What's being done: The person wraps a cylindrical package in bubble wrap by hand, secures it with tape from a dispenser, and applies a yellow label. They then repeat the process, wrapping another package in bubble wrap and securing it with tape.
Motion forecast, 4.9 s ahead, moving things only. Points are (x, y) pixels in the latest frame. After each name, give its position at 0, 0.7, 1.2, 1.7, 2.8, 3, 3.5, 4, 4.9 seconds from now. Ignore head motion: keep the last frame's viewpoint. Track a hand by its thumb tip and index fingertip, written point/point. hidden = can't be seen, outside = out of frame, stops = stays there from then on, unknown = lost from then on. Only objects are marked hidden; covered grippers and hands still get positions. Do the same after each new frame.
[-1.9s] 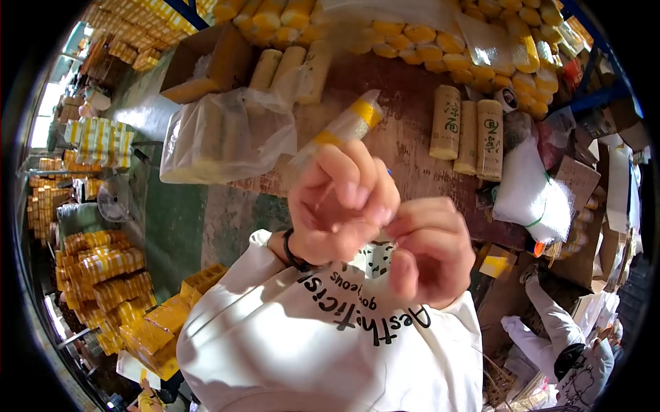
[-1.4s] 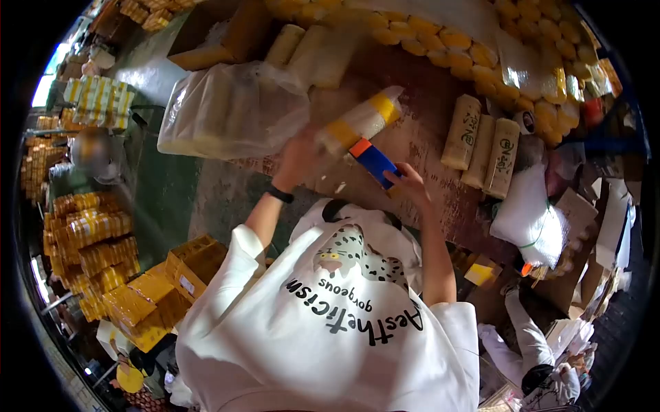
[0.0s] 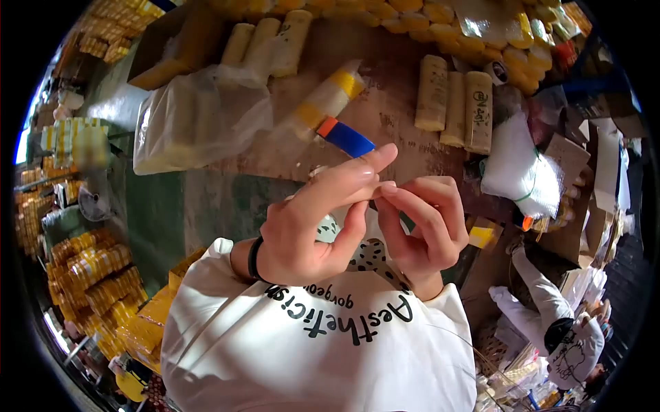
bubble-wrapped cylindrical package with yellow tape: (323, 102) (323, 102) (323, 102) (323, 102) (323, 102) (323, 102) (323, 95) (334, 113) (329, 102)
blue and orange tape dispenser: (346, 139) (346, 139) (346, 139) (346, 139) (346, 139) (346, 139) (339, 136) (349, 152) (340, 144)
left hand: (352, 202)/(365, 154) (395, 233)/(431, 172) (404, 234)/(452, 175) (420, 199)/(463, 173) (408, 191)/(397, 99) (316, 88)/(300, 68) (311, 137)/(299, 102) (324, 152)/(314, 112) (310, 143)/(309, 110)
right hand: (379, 198)/(392, 183) (419, 194)/(446, 187) (428, 190)/(447, 181) (440, 175)/(453, 165) (422, 175)/(440, 172) (397, 146)/(406, 135) (341, 140)/(354, 139) (352, 160)/(372, 164) (339, 142)/(357, 158)

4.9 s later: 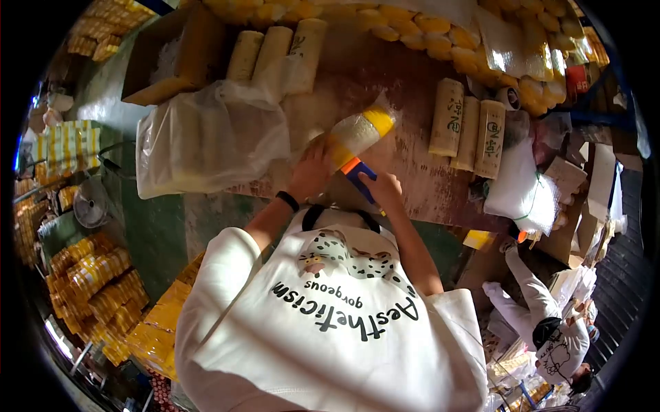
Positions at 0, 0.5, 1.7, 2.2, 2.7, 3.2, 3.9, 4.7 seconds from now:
bubble-wrapped cylindrical package with yellow tape: (353, 136) (353, 134) (380, 191) (375, 179) (371, 170) (367, 160) (363, 159) (353, 121)
blue and orange tape dispenser: (362, 179) (360, 181) (434, 219) (434, 219) (434, 219) (434, 219) (434, 219) (450, 199)
left hand: (330, 173)/(331, 141) (333, 163)/(329, 130) (364, 196)/(394, 194) (359, 177)/(359, 168) (360, 164)/(355, 160) (365, 181)/(370, 171) (366, 169)/(364, 153) (362, 88)/(344, 64)
right hand: (360, 175)/(376, 188) (348, 158)/(362, 165) (382, 217)/(399, 163) (382, 188)/(393, 155) (375, 169)/(379, 168) (379, 152)/(384, 134) (379, 181)/(380, 172) (446, 202)/(445, 196)

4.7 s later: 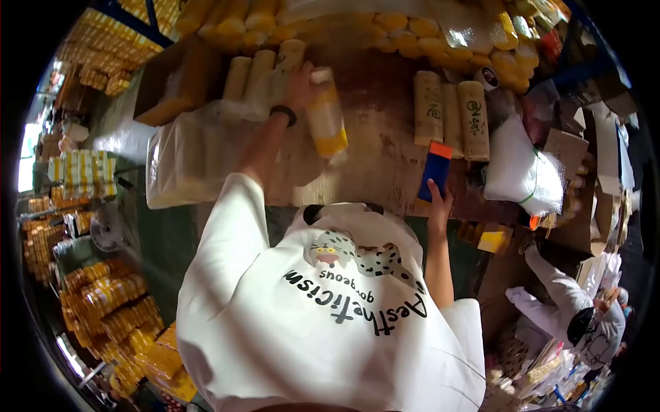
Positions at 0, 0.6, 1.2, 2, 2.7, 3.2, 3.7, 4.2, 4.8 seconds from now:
bubble-wrapped cylindrical package with yellow tape: (326, 115) (334, 116) (335, 175) (327, 191) (333, 180) (337, 165) (343, 161) (340, 167) (345, 168)
blue and orange tape dispenser: (434, 175) (446, 208) (386, 220) (384, 202) (373, 213) (362, 217) (335, 204) (336, 212) (342, 212)
left hand: (331, 85)/(314, 69) (341, 82)/(329, 78) (335, 196)/(340, 182) (342, 193)/(350, 186) (337, 177)/(338, 173) (342, 164)/(340, 162) (340, 164)/(337, 148) (350, 167)/(361, 163) (352, 169)/(363, 159)
right hand: (431, 181)/(433, 178) (442, 218)/(443, 219) (391, 250)/(392, 232) (394, 221)/(400, 202) (388, 229)/(393, 216) (364, 237)/(369, 232) (332, 223)/(340, 225) (331, 232)/(339, 228) (334, 225)/(341, 227)

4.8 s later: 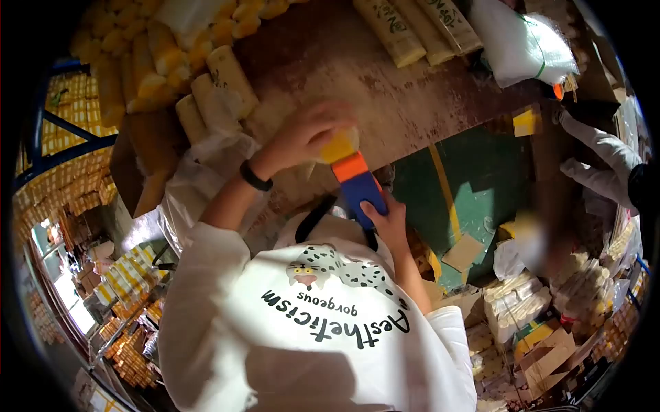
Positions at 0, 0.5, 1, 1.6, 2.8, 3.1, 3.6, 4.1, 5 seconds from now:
bubble-wrapped cylindrical package with yellow tape: (336, 144) (299, 91) (310, 102) (307, 102) (294, 121) (288, 122) (281, 136) (275, 142) (281, 114)
blue and orange tape dispenser: (361, 190) (331, 144) (354, 165) (355, 171) (302, 109) (299, 111) (301, 94) (299, 98) (332, 167)
left hand: (344, 141)/(350, 123) (301, 69)/(303, 61) (298, 63)/(302, 56) (314, 137)/(343, 122) (306, 135)/(279, 103) (309, 137)/(272, 109) (312, 138)/(296, 124) (302, 122)/(286, 121) (297, 124)/(275, 106)
right hand: (362, 204)/(371, 199) (330, 150)/(348, 155) (355, 173)/(368, 178) (353, 179)/(367, 183) (296, 50)/(292, 74) (286, 54)/(284, 75) (279, 35)/(279, 58) (274, 40)/(276, 63) (352, 161)/(353, 162)

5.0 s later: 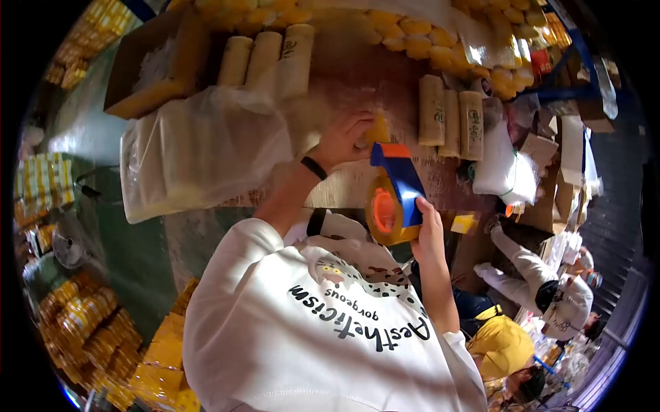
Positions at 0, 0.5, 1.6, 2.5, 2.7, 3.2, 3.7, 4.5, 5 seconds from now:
bubble-wrapped cylindrical package with yellow tape: (369, 130) (369, 135) (345, 99) (346, 121) (350, 142) (361, 166) (363, 163) (374, 156) (389, 155)
blue and orange tape dispenser: (395, 194) (366, 186) (351, 154) (361, 192) (374, 217) (414, 232) (394, 217) (411, 183) (399, 195)
left hand: (372, 145)/(374, 122) (353, 152)/(379, 122) (361, 88)/(359, 71) (336, 140)/(361, 146) (338, 160)/(372, 159) (354, 185)/(380, 158) (363, 182)/(388, 177) (373, 177)/(403, 141) (382, 170)/(405, 137)
right hand: (420, 198)/(410, 198) (359, 196)/(360, 191) (349, 157)/(353, 167) (361, 196)/(360, 203) (374, 226)/(376, 228) (422, 237)/(412, 238) (395, 228)/(399, 225) (419, 196)/(416, 191) (404, 199)/(404, 200)

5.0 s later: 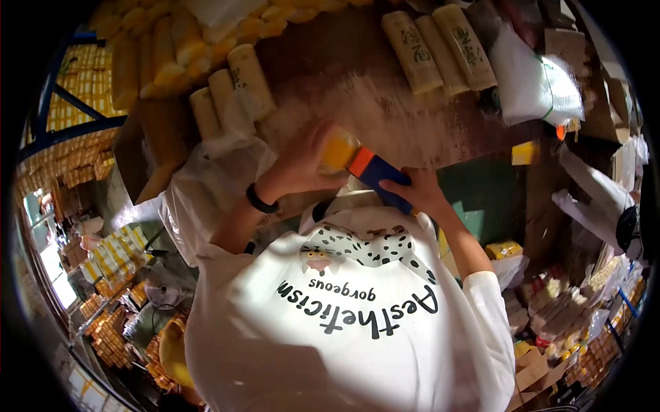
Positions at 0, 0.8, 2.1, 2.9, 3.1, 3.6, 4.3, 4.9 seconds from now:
bubble-wrapped cylindrical package with yellow tape: (335, 151) (289, 156) hidden hidden hidden hidden hidden hidden
blue and orange tape dispenser: (382, 179) (436, 177) (369, 87) stops
small bubble wrap sheet: outside outside outside outside outside (409, 85) (346, 154) (385, 162)
left hand: (339, 168)/(342, 123) (263, 159)/(257, 147) (255, 137)/(251, 135) (369, 204)/(368, 199) (358, 201)/(352, 195) (366, 121)/(376, 100) (281, 182)/(278, 167) (350, 187)/(359, 180)
right hand: (384, 185)/(396, 179) (451, 169)/(452, 184) (367, 103)/(383, 99) outside outside (430, 85)/(403, 76) (454, 91)/(473, 72) (491, 63)/(472, 56)

